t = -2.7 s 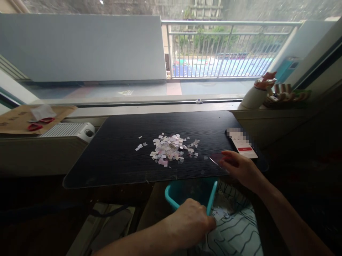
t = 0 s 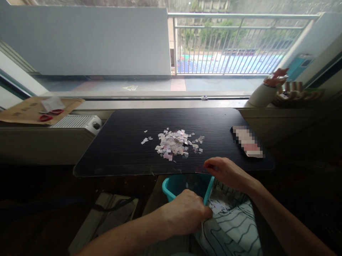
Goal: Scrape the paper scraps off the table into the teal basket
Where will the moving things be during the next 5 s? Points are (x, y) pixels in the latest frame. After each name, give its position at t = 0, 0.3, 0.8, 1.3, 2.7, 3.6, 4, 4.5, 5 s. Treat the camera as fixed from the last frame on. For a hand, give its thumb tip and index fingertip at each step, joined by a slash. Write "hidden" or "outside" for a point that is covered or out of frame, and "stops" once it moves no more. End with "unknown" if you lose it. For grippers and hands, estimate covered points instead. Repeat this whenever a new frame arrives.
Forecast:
teal plastic basket: (188, 188) (187, 188) (173, 190) (171, 190) (171, 189) (172, 189) (171, 189) (170, 189) (177, 188)
wire basket with striped cloth: (232, 219) (230, 218) (216, 212) (215, 212) (213, 212) (214, 213) (214, 214) (213, 213) (219, 215)
translucent pink scraper: (202, 168) (203, 162) (193, 162) (191, 156) (193, 159) (201, 159) (196, 163) (191, 170) (194, 169)
left hand: (200, 220)/(201, 220) (199, 220)/(199, 220) (189, 218)/(188, 217) (187, 217)/(186, 217) (186, 217)/(185, 216) (187, 216)/(186, 215) (186, 216)/(186, 216) (185, 216)/(185, 215) (191, 217)/(191, 218)
right hand: (211, 166)/(206, 168) (209, 160)/(204, 161) (197, 160)/(192, 161) (198, 156)/(195, 158) (200, 160)/(196, 162) (205, 160)/(201, 162) (203, 162)/(199, 164) (198, 168)/(193, 170) (200, 167)/(195, 168)

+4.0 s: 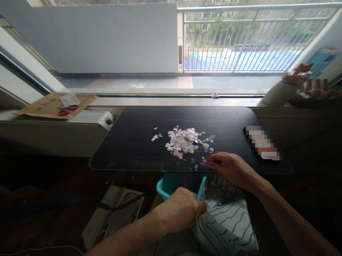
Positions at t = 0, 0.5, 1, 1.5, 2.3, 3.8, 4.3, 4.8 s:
teal plastic basket: (181, 186) (180, 187) (186, 187) (189, 186) (174, 187) (170, 192) (169, 200) (170, 199)
wire basket with striped cloth: (226, 215) (224, 215) (232, 217) (233, 215) (214, 211) (215, 211) (216, 211) (213, 199)
translucent pink scraper: (207, 162) (202, 169) (205, 168) (197, 164) (180, 164) (215, 161) (220, 154) (219, 146)
left hand: (197, 215)/(196, 215) (195, 215)/(196, 214) (202, 216)/(202, 217) (203, 219)/(203, 218) (188, 216)/(187, 215) (188, 219)/(188, 221) (191, 233)/(192, 234) unknown
right hand: (215, 162)/(210, 163) (209, 168)/(204, 169) (211, 166)/(206, 167) (202, 164)/(196, 165) (187, 167)/(181, 169) (223, 165)/(216, 165) (229, 156)/(222, 155) (224, 147)/(219, 143)

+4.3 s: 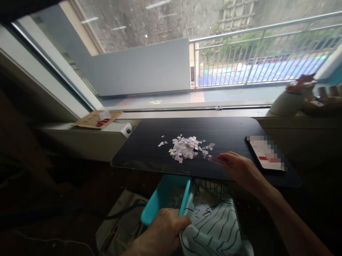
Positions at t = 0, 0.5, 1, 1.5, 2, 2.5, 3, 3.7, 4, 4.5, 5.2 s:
wire basket with striped cloth: (211, 217) (211, 205) (210, 196) (211, 205) (212, 213) (211, 216) (212, 216) (214, 217) (214, 216) (207, 215) (209, 215)
translucent pink scraper: (215, 159) (217, 153) (193, 150) (191, 154) (188, 157) (189, 157) (194, 162) (200, 160) (202, 159) (197, 162) (209, 170)
right hand: (222, 161)/(217, 160) (221, 154)/(218, 150) (198, 150)/(195, 149) (195, 155)/(192, 153) (195, 157)/(192, 156) (196, 160)/(193, 160) (197, 163)/(194, 163) (207, 162)/(204, 160) (208, 161)/(206, 159) (204, 163)/(202, 162) (216, 172)/(215, 173)

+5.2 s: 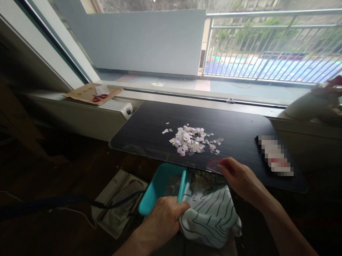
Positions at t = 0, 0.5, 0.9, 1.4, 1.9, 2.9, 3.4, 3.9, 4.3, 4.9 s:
teal plastic basket: (164, 188) (174, 187) (176, 188) (175, 188) (176, 188) (174, 186) (180, 186) (184, 186) stops
wire basket with striped cloth: (209, 208) (218, 212) (221, 216) (220, 215) (221, 217) (218, 213) (223, 216) (226, 220) stops
translucent pink scraper: (215, 166) (210, 162) (191, 153) (196, 155) (203, 158) (213, 160) (218, 166) (195, 161) (197, 158) (199, 160)
left hand: (184, 215)/(185, 217) (187, 220)/(190, 223) (189, 224)/(191, 225) (188, 226)/(190, 226) (189, 225)/(191, 226) (186, 218)/(190, 221) (192, 221)/(194, 223) stops
right hand: (224, 169)/(222, 169) (218, 164)/(214, 162) (199, 157)/(194, 156) (202, 156)/(198, 155) (212, 160)/(208, 159) (221, 163)/(218, 162) (225, 169)/(223, 169) (202, 162)/(199, 162) (203, 161)/(200, 161) (208, 161)/(205, 161)

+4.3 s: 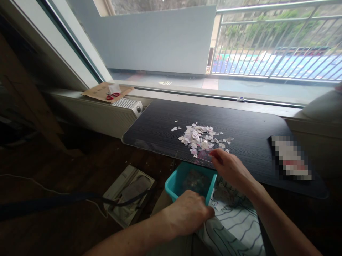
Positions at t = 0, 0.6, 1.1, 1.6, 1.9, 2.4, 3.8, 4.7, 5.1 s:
teal plastic basket: (192, 182) (191, 182) (191, 183) (189, 182) (188, 182) (186, 181) (175, 184) (200, 187) (202, 188)
wire basket with striped cloth: (235, 218) (234, 218) (234, 219) (232, 218) (231, 217) (229, 215) (218, 209) (246, 222) (250, 224)
translucent pink scraper: (206, 156) (208, 158) (204, 157) (203, 158) (197, 149) (194, 148) (236, 150) (228, 149) (233, 151)
left hand: (204, 218)/(204, 217) (203, 216)/(203, 216) (204, 218)/(204, 216) (201, 216)/(202, 215) (201, 216)/(201, 215) (200, 213)/(200, 213) (188, 213)/(192, 218) (211, 222)/(213, 225) (213, 224)/(215, 227)
right hand: (212, 159)/(209, 158) (218, 159)/(213, 159) (211, 159)/(208, 159) (212, 161)/(209, 162) (205, 153)/(201, 153) (202, 152)/(198, 152) (244, 153)/(240, 151) (237, 152)/(231, 151) (240, 155)/(234, 153)

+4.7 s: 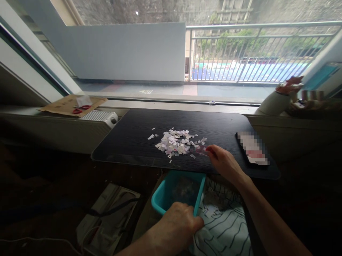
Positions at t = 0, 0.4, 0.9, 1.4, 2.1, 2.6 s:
translucent pink scraper: (201, 151) (206, 152) (200, 158) (194, 152) (195, 169) (194, 163)
right hand: (209, 152)/(205, 152) (211, 154)/(207, 154) (208, 161)/(204, 160) (203, 156)/(198, 154) (203, 168)/(199, 167) (203, 168)/(199, 167)

